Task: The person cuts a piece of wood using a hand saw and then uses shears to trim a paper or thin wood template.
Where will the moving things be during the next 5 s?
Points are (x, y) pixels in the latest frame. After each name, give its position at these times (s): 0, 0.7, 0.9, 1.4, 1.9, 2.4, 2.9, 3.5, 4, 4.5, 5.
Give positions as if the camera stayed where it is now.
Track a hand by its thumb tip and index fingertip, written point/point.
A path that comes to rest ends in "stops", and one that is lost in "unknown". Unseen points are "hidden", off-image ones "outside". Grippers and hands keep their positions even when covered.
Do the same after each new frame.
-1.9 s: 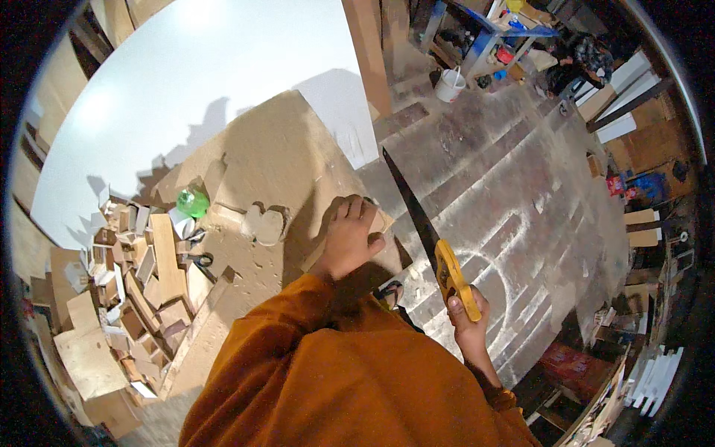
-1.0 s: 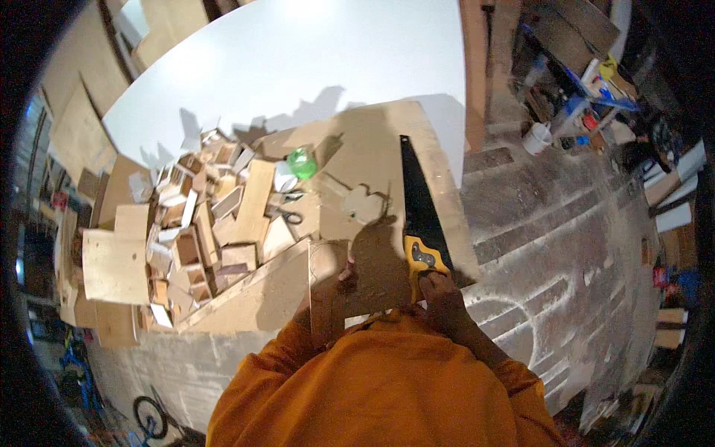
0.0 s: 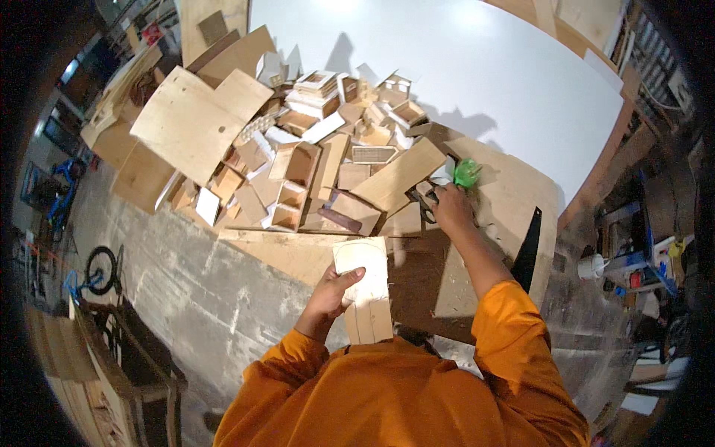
thin plywood piece with violin outline: (364, 288) (381, 292) (394, 294) (434, 302) (432, 319) (448, 335) (460, 347) (465, 340) (474, 340) (482, 347) (476, 350)
black-handled shears: (425, 199) (451, 218) (465, 245) (487, 311) (478, 318) (487, 331) (497, 345) (505, 345) (508, 337) (513, 359) (514, 349)
left hand: (363, 269)/(367, 257) (370, 271)/(374, 261) (384, 273)/(388, 263) (433, 286)/(437, 272) (432, 305)/(438, 289) (454, 334)/(455, 318) (472, 342)/(467, 338) (477, 329)/(476, 321) (486, 328)/(488, 320) (495, 347)/(499, 333) (493, 344)/(497, 330)
right hand: (434, 203)/(437, 189) (455, 234)/(456, 223) (460, 260)/(459, 245) (470, 330)/(476, 299) (461, 354)/(477, 296) (460, 361)/(479, 328) (478, 376)/(493, 337) (490, 376)/(481, 342) (479, 364)/(492, 320) (480, 383)/(494, 334) (483, 376)/(499, 327)

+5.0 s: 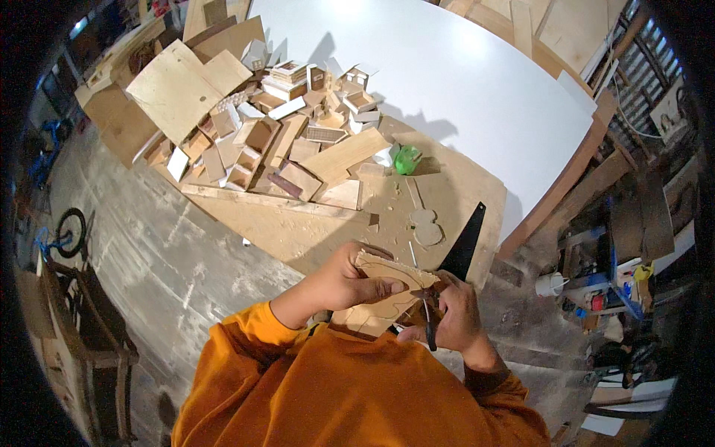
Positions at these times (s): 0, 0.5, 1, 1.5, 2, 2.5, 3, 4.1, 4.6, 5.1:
thin plywood piece with violin outline: (382, 297) (372, 300) (364, 312) (374, 329) (396, 333) (404, 329) (415, 333) (424, 343) (424, 338) (421, 335)
black-handled shears: (427, 306) (420, 301) (415, 300) (416, 312) (432, 317) (440, 320) (446, 322) (453, 327) (458, 320) (461, 316)
left hand: (400, 293)/(405, 280) (390, 291)/(394, 279) (388, 301)/(389, 287) (396, 322)/(396, 311) (417, 327)/(417, 314) (413, 330)/(412, 325) (422, 337)/(422, 332) (429, 347)/(429, 341) (431, 338)/(429, 336) (412, 332)/(410, 323)
right hand: (396, 335)/(416, 288) (396, 327)/(414, 291) (401, 335)/(415, 303) (409, 350)/(419, 312) (430, 356)/(456, 319) (439, 362)/(455, 325) (440, 362)/(457, 329) (453, 364)/(463, 328) (455, 358)/(469, 324) (468, 350)/(471, 324)

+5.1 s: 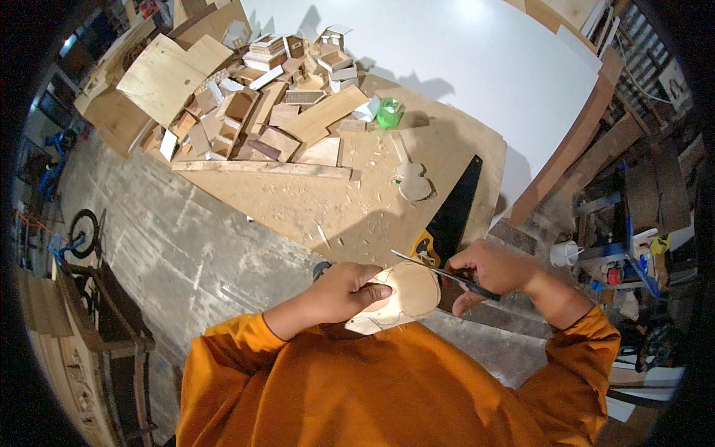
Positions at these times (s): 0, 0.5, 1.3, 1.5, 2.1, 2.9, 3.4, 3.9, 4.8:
thin plywood piece with violin outline: (400, 297) (397, 298) (401, 311) (399, 312) (395, 309) (368, 231) (308, 191) (336, 183) (348, 191)
black-handled shears: (446, 275) (440, 276) (436, 285) (435, 283) (432, 280) (460, 233) (388, 231) (404, 233) (394, 256)
left hand: (388, 292)/(389, 283) (386, 293)/(387, 287) (390, 308)/(380, 300) (389, 309)/(382, 301) (383, 307)/(382, 297) (285, 238)/(261, 205) (346, 211)/(343, 200) (363, 219)/(358, 197) (361, 244)/(359, 207)
right hand: (454, 316)/(460, 285) (439, 315)/(455, 287) (447, 324)/(457, 283) (440, 330)/(451, 289) (440, 328)/(461, 286) (445, 275)/(461, 253) (367, 257)/(390, 244) (390, 265)/(396, 237) (382, 300)/(400, 270)

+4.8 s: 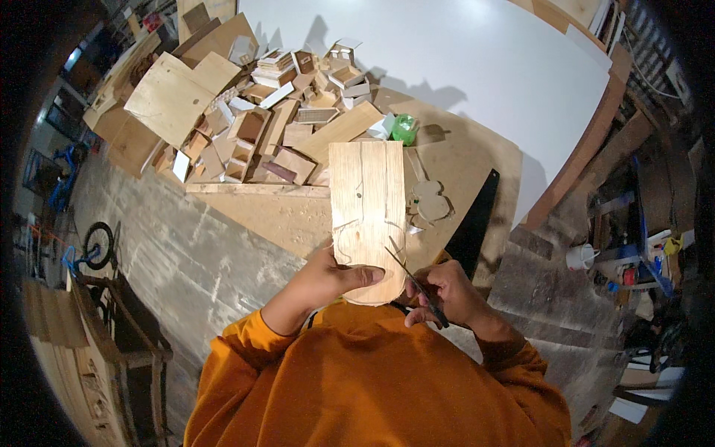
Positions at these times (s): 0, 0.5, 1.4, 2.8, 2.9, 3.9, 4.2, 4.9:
thin plywood piece with violin outline: (368, 221) (372, 228) (380, 240) (362, 228) (363, 228) (383, 195) (352, 189) (377, 227)
black-handled shears: (414, 283) (411, 283) (418, 301) (399, 288) (399, 287) (425, 204) (426, 267) (396, 275)
right hand: (403, 325)/(420, 296) (400, 327)/(408, 286) (403, 333)/(411, 293) (385, 320)/(405, 279) (386, 319)/(406, 281) (397, 217)/(401, 205) (411, 285)/(409, 260) (394, 314)/(402, 284)

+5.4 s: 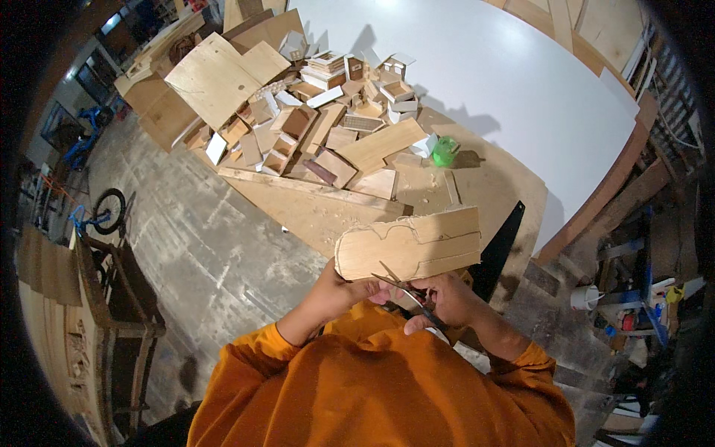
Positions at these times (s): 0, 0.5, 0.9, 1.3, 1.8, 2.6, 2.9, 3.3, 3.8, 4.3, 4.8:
thin plywood piece with violin outline: (409, 246) (408, 251) (370, 228) (388, 240) (383, 241) (394, 246) (397, 251) (390, 256) (383, 261) (382, 269) (382, 269)
black-handled shears: (413, 297) (406, 295) (389, 282) (403, 282) (419, 276) (427, 294) (427, 298) (425, 302) (422, 294) (417, 304) (409, 306)
left hand: (382, 281)/(380, 255) (380, 284)/(379, 259) (396, 338)/(407, 319) (370, 249)/(375, 242) (383, 251)/(389, 244) (388, 273)/(392, 263) (389, 277)/(393, 265) (385, 279)/(386, 275) (387, 292)/(392, 277) (384, 300)/(389, 288) (377, 305)/(386, 288)
right hand: (402, 331)/(408, 299) (397, 329)/(408, 299) (385, 308)/(396, 285) (408, 312)/(424, 279) (404, 309)/(410, 276) (404, 324)/(422, 290) (403, 329)/(424, 294) (401, 332)/(418, 293) (406, 333)/(422, 295) (404, 342)/(418, 304) (397, 338)/(412, 306)

